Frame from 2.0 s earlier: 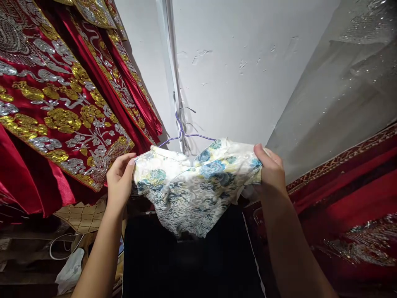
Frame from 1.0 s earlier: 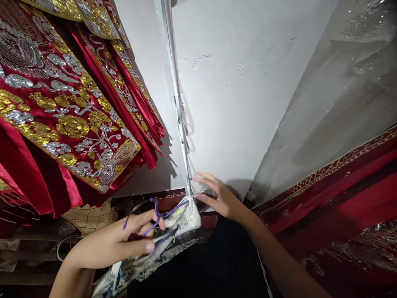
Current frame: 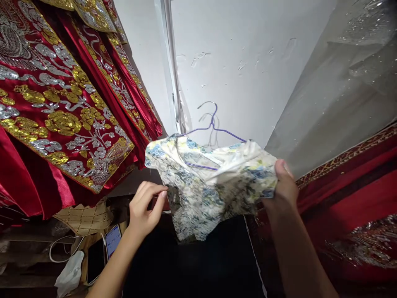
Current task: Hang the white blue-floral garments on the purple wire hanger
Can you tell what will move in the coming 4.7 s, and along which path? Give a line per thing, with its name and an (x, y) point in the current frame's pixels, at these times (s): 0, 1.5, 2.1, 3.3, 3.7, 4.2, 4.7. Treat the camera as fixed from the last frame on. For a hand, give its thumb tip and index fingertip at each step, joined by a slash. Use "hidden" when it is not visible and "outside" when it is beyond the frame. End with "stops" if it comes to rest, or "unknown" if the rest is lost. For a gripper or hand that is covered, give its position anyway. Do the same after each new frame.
white blue-floral garment: (205, 184) (179, 186) (186, 184) (187, 182) (196, 178) (199, 192) (205, 205)
purple wire hanger: (211, 137) (178, 154) stops
left hand: (165, 196)/(168, 192) (177, 200)/(170, 199) (190, 203)/(190, 206) (139, 185)/(140, 190) (166, 197)/(167, 203) (170, 196)/(173, 198) (190, 198)/(196, 200)
right hand: (277, 158)/(270, 159) (188, 200)/(188, 212) (187, 172)/(184, 180) (182, 197)/(181, 207) (197, 192)/(195, 202) (200, 197)/(203, 209) (193, 201)/(181, 203)

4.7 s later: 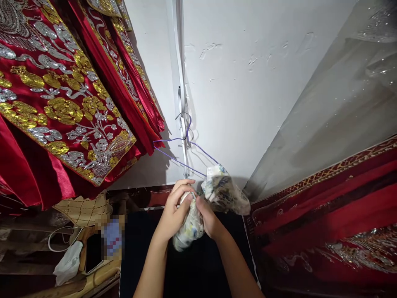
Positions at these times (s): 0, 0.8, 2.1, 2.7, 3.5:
white blue-floral garment: (208, 203) (188, 217) (178, 200) (183, 204) (193, 189)
left hand: (194, 195)/(199, 197) (178, 204)/(178, 190) (142, 187)/(140, 190) (157, 175)/(157, 175) (154, 162)/(157, 160)
right hand: (196, 198)/(183, 200) (186, 197)/(179, 184) (208, 183)/(210, 183) (208, 189)/(210, 190) (232, 164)/(236, 158)

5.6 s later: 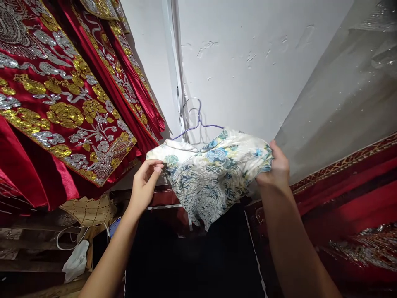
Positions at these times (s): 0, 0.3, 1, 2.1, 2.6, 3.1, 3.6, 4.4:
white blue-floral garment: (205, 174) (213, 195) (167, 222) (195, 184) (186, 183) (188, 178) (187, 182) (186, 181)
purple wire hanger: (200, 131) (169, 159) (145, 200) (180, 153) stops
left hand: (161, 168)/(162, 163) (162, 170)/(173, 166) (145, 198)/(145, 204) (190, 203)/(191, 209) (188, 204)/(195, 201) (179, 182)/(171, 173) (180, 165)/(171, 158) (185, 181)/(177, 180)

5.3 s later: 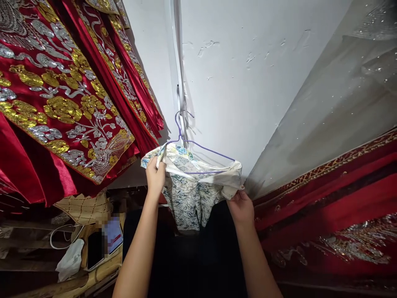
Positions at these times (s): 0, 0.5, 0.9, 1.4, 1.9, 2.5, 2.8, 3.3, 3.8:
white blue-floral garment: (191, 189) (180, 197) (172, 202) (170, 218) (176, 208) (181, 198) (178, 199) (178, 197) (188, 193)
left hand: (163, 164)/(163, 169) (160, 170)/(162, 167) (140, 187)/(139, 186) (142, 201)/(152, 196) (160, 197)/(169, 186) (150, 197)/(153, 197) (143, 197)/(145, 202) (143, 172)/(150, 168) (148, 167)/(157, 159)
right hand: (238, 186)/(242, 187) (213, 197)/(219, 199) (203, 188)/(201, 185) (166, 187)/(157, 202) unknown

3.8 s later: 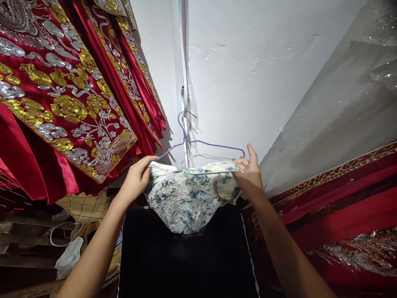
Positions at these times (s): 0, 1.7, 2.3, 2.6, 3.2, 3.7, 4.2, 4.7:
white blue-floral garment: (189, 195) (193, 184) (181, 242) (155, 247) (182, 205) (194, 185) (185, 186) (181, 183)
purple wire hanger: (191, 151) (180, 143) (170, 204) (156, 202) (176, 166) (187, 146) stops
left hand: (150, 168)/(159, 160) (148, 159)/(150, 163) (185, 185)/(194, 195) (181, 185)/(198, 203) (139, 166)/(153, 168) (169, 181)/(166, 177) (171, 189)/(174, 194) (178, 201)/(183, 201)

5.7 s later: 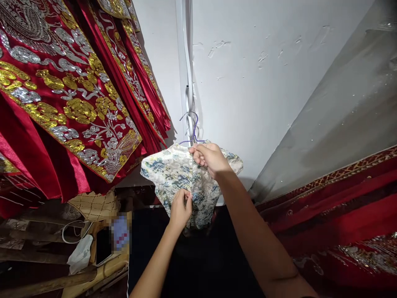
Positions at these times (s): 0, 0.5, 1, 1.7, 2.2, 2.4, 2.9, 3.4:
white blue-floral garment: (189, 180) (194, 183) (193, 184) (204, 188) (202, 219) (203, 201) (185, 207) (190, 200)
left hand: (191, 197)/(191, 201) (189, 159)/(190, 161) (143, 182)/(144, 188) (198, 193)/(199, 195) (195, 197)/(202, 198) (186, 206)/(187, 210) (161, 210)/(153, 220) (165, 172)/(171, 165)
right hand: (193, 145)/(191, 153) (193, 161)/(191, 170) (191, 192)/(190, 201) (211, 188)/(210, 194) (196, 207)/(195, 201) (213, 170)/(212, 164) (205, 175)/(210, 179) (210, 182)/(215, 186)

